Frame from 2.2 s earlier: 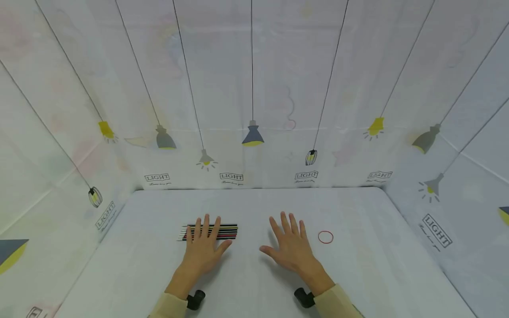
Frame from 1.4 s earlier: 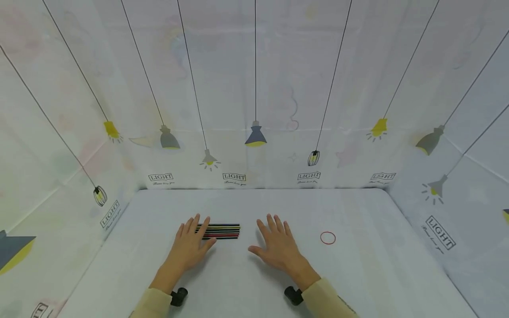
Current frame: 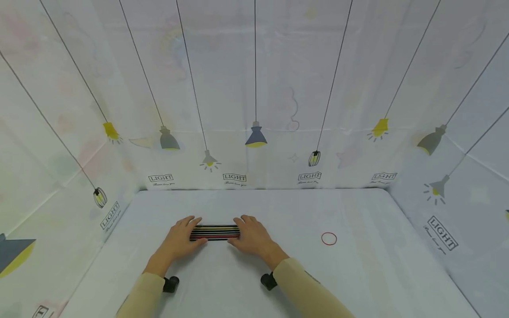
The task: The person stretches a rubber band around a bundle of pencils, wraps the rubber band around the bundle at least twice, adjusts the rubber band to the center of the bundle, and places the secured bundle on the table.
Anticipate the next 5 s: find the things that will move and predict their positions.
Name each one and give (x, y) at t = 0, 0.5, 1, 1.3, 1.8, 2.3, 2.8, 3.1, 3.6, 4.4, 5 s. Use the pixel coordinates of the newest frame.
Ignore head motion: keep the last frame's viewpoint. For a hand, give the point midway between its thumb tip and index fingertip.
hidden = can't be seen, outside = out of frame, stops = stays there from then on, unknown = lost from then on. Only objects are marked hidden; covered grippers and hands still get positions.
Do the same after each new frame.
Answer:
bundle of pencils: (213, 232) (212, 233) (212, 236) (212, 237) (213, 239) (213, 239) (214, 238) (215, 237) (219, 236) (226, 234) (233, 232)
left hand: (212, 227) (211, 231) (211, 234) (210, 236) (209, 239) (209, 241) (210, 241) (212, 240) (215, 239) (223, 235) (231, 232)
right hand: (239, 228) (233, 232) (234, 236) (234, 238) (235, 240) (236, 241) (237, 239) (238, 238) (241, 237) (242, 232) (249, 231)

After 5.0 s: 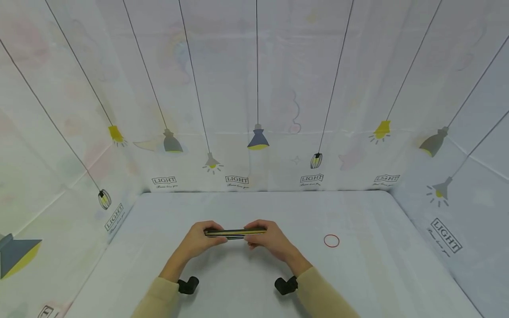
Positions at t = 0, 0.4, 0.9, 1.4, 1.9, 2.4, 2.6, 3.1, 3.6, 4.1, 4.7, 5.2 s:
bundle of pencils: (235, 233) (239, 233) (244, 233) (247, 234) (252, 232) (256, 231) (257, 231) (259, 231) (261, 231) (263, 230) (264, 232) (265, 234)
left hand: (233, 234) (237, 232) (242, 233) (244, 233) (248, 231) (253, 230) (253, 229) (255, 229) (258, 229) (259, 229) (261, 231) (263, 235)
right hand: (251, 232) (255, 230) (261, 232) (263, 231) (267, 228) (272, 227) (273, 228) (276, 226) (278, 227) stops

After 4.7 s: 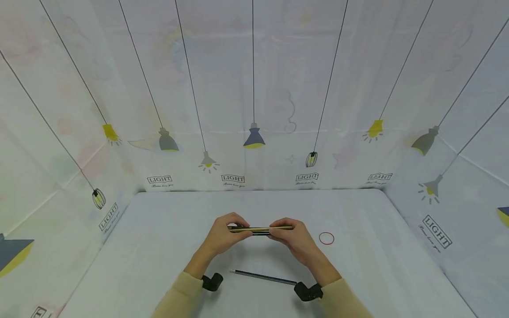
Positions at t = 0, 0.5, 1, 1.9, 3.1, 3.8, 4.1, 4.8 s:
single dark pencil: (265, 277) (265, 277) (265, 277) (265, 277) (265, 277) (264, 276) (264, 276) (269, 259)
right hand: (276, 227) (277, 228) (278, 231) (278, 233) (292, 243) (289, 279) (290, 278) (297, 264)

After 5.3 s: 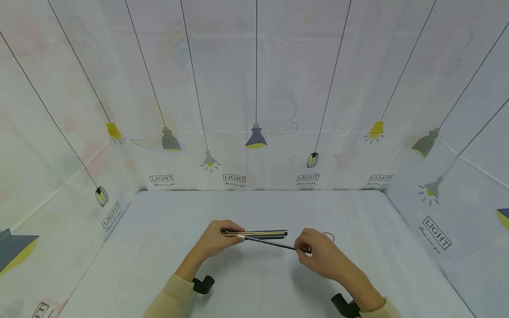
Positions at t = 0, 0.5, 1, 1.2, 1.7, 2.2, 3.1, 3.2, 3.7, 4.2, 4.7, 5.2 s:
bundle of pencils: (254, 234) (257, 237) (260, 238) (261, 238) (262, 237) (263, 237) (263, 238) (264, 238) (266, 238) stops
left hand: (251, 235) (254, 236) (256, 236) (257, 237) (257, 236) (260, 235) (260, 237) (261, 237) (263, 239) (263, 241) stops
right hand: (303, 250) (299, 241) (289, 236) (286, 235) (282, 231) (280, 230) (277, 232) (277, 233) stops

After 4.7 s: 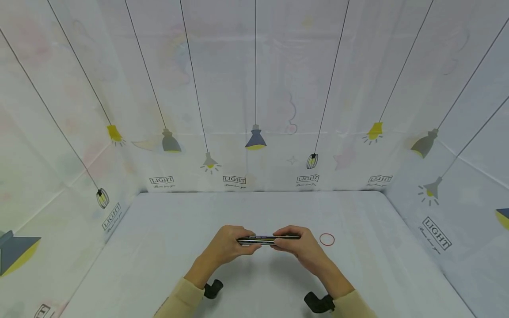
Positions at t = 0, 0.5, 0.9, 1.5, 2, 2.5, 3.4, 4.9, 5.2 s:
right hand: (280, 236) (281, 235) (283, 236) (284, 235) (295, 229) (307, 228) (328, 228) (336, 235) (337, 235)

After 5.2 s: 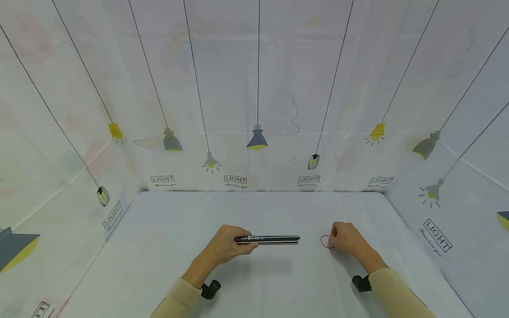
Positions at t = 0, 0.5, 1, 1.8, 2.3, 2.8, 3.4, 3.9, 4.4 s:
bundle of pencils: (267, 240) (268, 240) (267, 240) (265, 238) (265, 238) (267, 240) (271, 240) (266, 229) (264, 227)
red rubber band: (328, 241) (329, 242) (325, 241) (312, 241) (303, 246) (296, 241) (297, 239) (290, 238) (291, 233)
right hand: (338, 236) (337, 239) (330, 236) (317, 238) (308, 244) (303, 237) (299, 233) (292, 241) (298, 235)

